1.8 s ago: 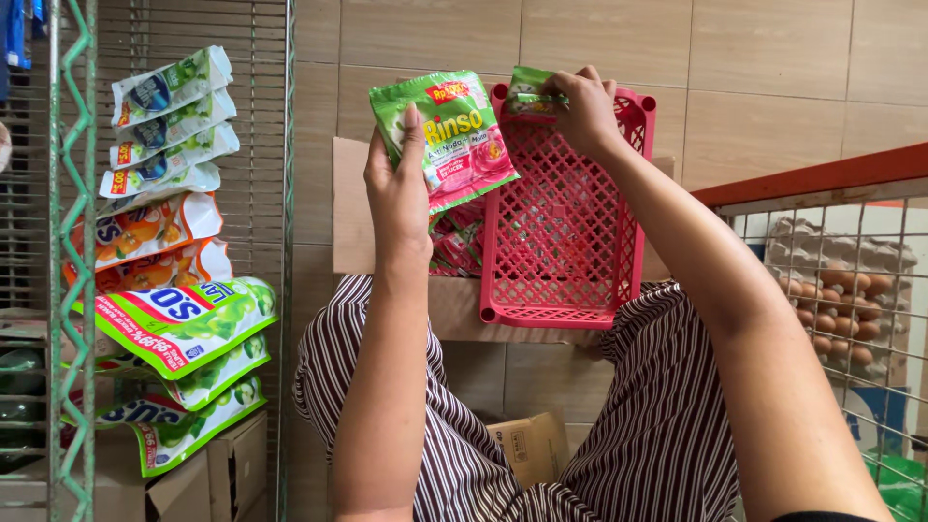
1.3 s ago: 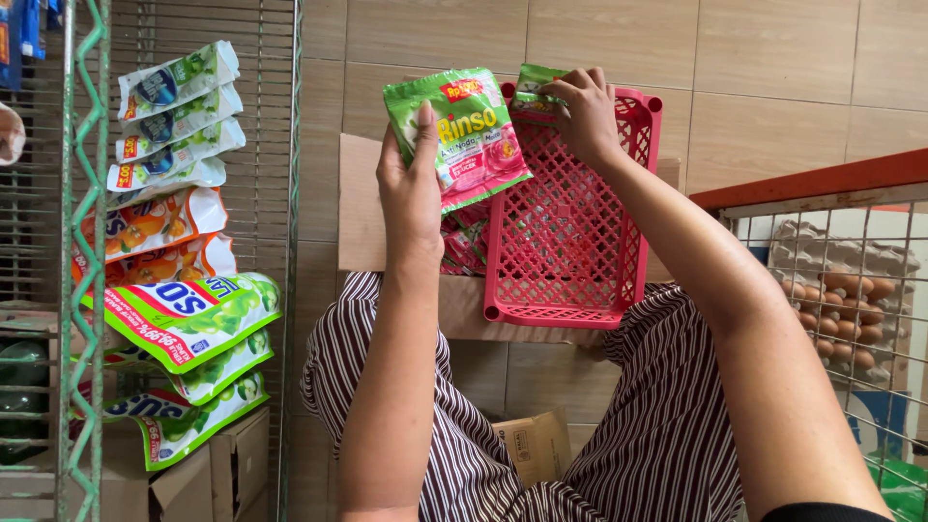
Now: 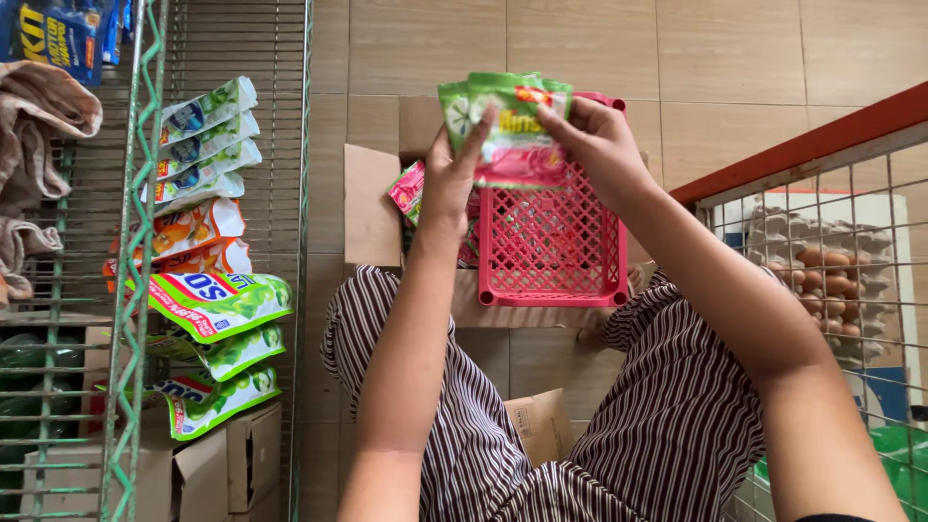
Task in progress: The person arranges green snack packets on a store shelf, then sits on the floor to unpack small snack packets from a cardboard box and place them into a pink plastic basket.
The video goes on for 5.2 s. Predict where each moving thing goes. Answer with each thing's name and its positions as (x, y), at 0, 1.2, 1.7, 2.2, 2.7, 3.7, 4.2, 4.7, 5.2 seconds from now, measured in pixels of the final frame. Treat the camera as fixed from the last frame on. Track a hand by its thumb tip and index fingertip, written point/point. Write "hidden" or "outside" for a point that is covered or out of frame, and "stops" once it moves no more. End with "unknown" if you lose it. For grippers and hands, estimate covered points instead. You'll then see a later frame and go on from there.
green and pink Rinso sachet: (519, 133) (567, 101) (524, 118) (520, 113) (519, 111) hidden hidden hidden hidden
green and pink Rinso sachet: (467, 128) (458, 121) (452, 112) (444, 111) (450, 111) (522, 144) (539, 125) (524, 114) (519, 119)
left hand: (489, 120)/(486, 107) (458, 111)/(451, 118) (451, 104)/(445, 101) (444, 101)/(439, 98) (452, 102)/(447, 102) (515, 138)/(512, 125) (489, 120)/(492, 113) (459, 105)/(478, 108) (451, 105)/(473, 108)
right hand: (545, 113)/(535, 111) (585, 94)/(586, 81) (535, 122)/(531, 117) (533, 109)/(530, 106) (529, 105)/(529, 103) (548, 129)/(537, 110) (564, 117)/(563, 103) (541, 115)/(540, 103) (534, 119)/(534, 110)

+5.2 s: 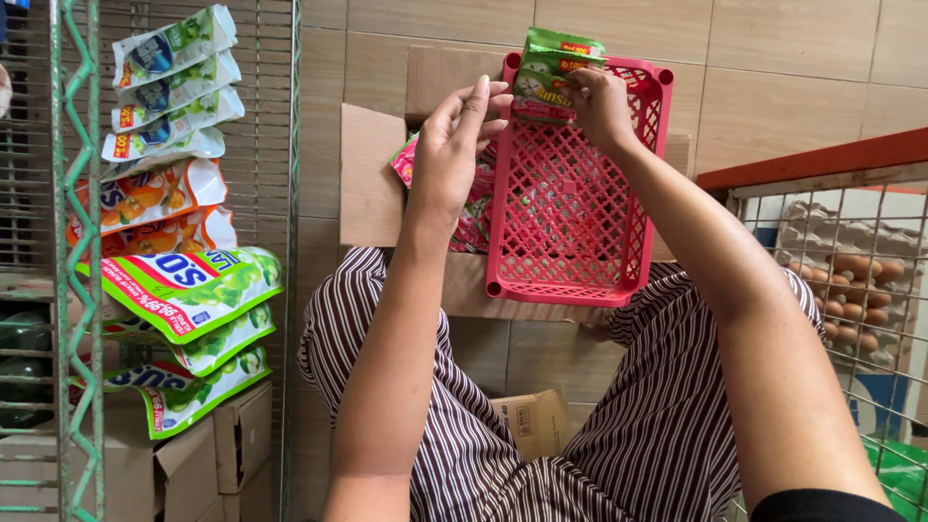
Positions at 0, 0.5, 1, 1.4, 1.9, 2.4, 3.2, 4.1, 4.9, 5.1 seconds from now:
green and pink Rinso sachet: (548, 87) (553, 103) (603, 93) (617, 101) (566, 135) (569, 123) (577, 108) (549, 84) (541, 96) (541, 96)
left hand: (480, 86)/(505, 87) (505, 115)/(477, 95) (521, 121)/(533, 108) (511, 121)/(516, 112) (540, 110)/(544, 101) (538, 112)/(538, 97) (483, 88)/(507, 80) (474, 86)/(512, 88) (391, 94)/(434, 87) (365, 113)/(404, 102)
right hand: (566, 89)/(567, 77) (589, 107)/(584, 95) (658, 88)/(649, 80) (650, 105)/(650, 86) (622, 136)/(622, 115) (623, 123)/(628, 102) (598, 107)/(595, 98) (562, 79)/(567, 68) (575, 101)/(567, 86) (506, 188)/(495, 165)

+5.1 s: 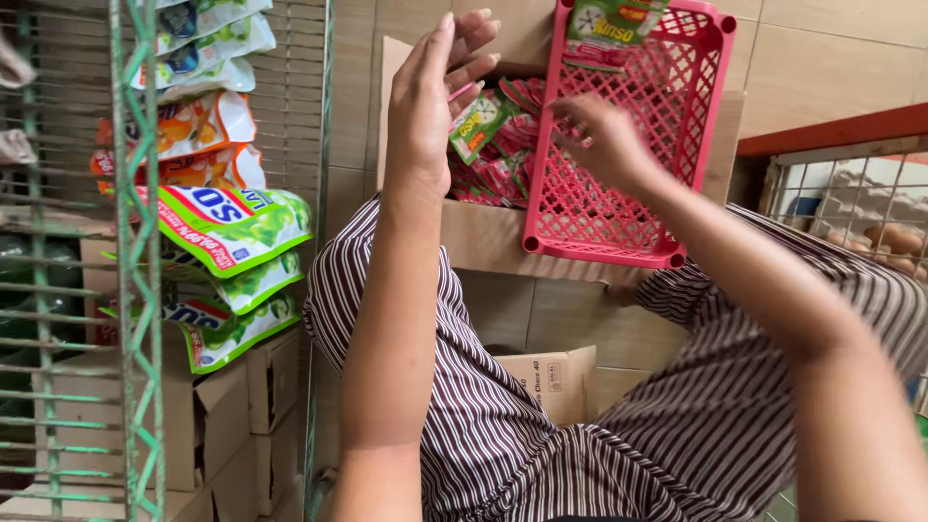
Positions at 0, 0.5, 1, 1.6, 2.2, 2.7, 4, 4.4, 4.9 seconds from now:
green and pink Rinso sachet: (477, 123) (472, 113) (518, 169) (448, 88) (410, 66) (420, 55) (415, 59) (432, 61) (493, 53)
bunch of green and pink sachets: hidden hidden hidden hidden (485, 167) (483, 160) (475, 155) (581, 162) (613, 206)
left hand: (440, 27)/(478, 20) (400, 47)/(434, 33) (454, 60)/(469, 50) (441, 64)/(438, 61) (398, 40)/(395, 29) (412, 39)/(409, 26) (401, 38)/(397, 40) (411, 32)/(408, 22) (470, 30)/(465, 8)
right hand: (558, 134)/(550, 108) (466, 148)/(470, 124) (581, 161)/(542, 146) (547, 130)/(552, 79) (483, 193)/(478, 161) (481, 177)/(479, 165) (484, 151)/(488, 141) (605, 158)/(610, 143) (593, 234)/(600, 216)

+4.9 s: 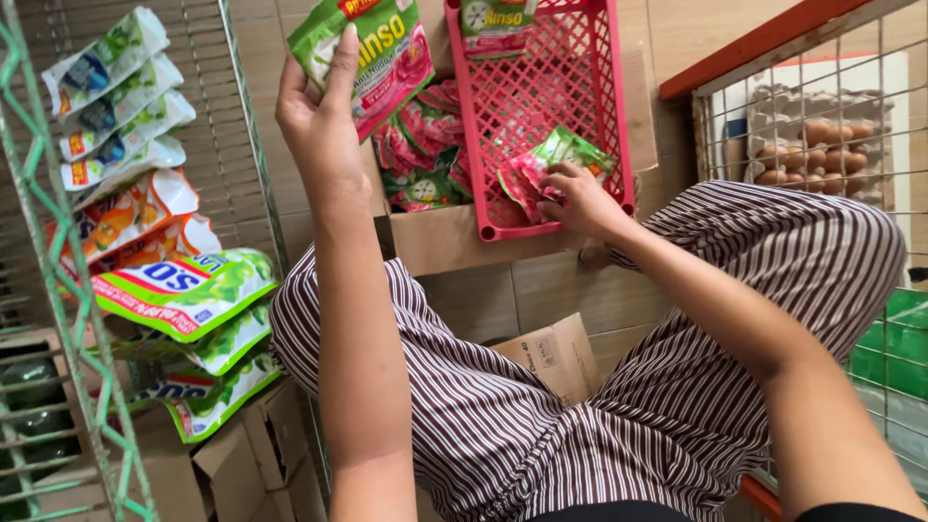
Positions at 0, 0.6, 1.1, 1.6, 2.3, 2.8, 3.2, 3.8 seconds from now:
green and pink Rinso sachet: (365, 57) (504, 64) (587, 86) (588, 95) (579, 87) (507, 34) (497, 28) (498, 19)
left hand: (343, 43)/(334, 25) (484, 56)/(484, 47) (566, 75)/(567, 64) (575, 73)/(577, 61) (507, 34)/(508, 27) (450, 12)/(468, 7) (438, 5)/(459, 1) (449, 8)/(469, 4)
right hand: (540, 204)/(542, 186) (647, 70)/(629, 58) (617, 88)/(606, 71) (625, 83)/(614, 74) (604, 80)/(602, 65) (545, 26)/(540, 17) (515, 19)/(513, 11) (508, 3)/outside

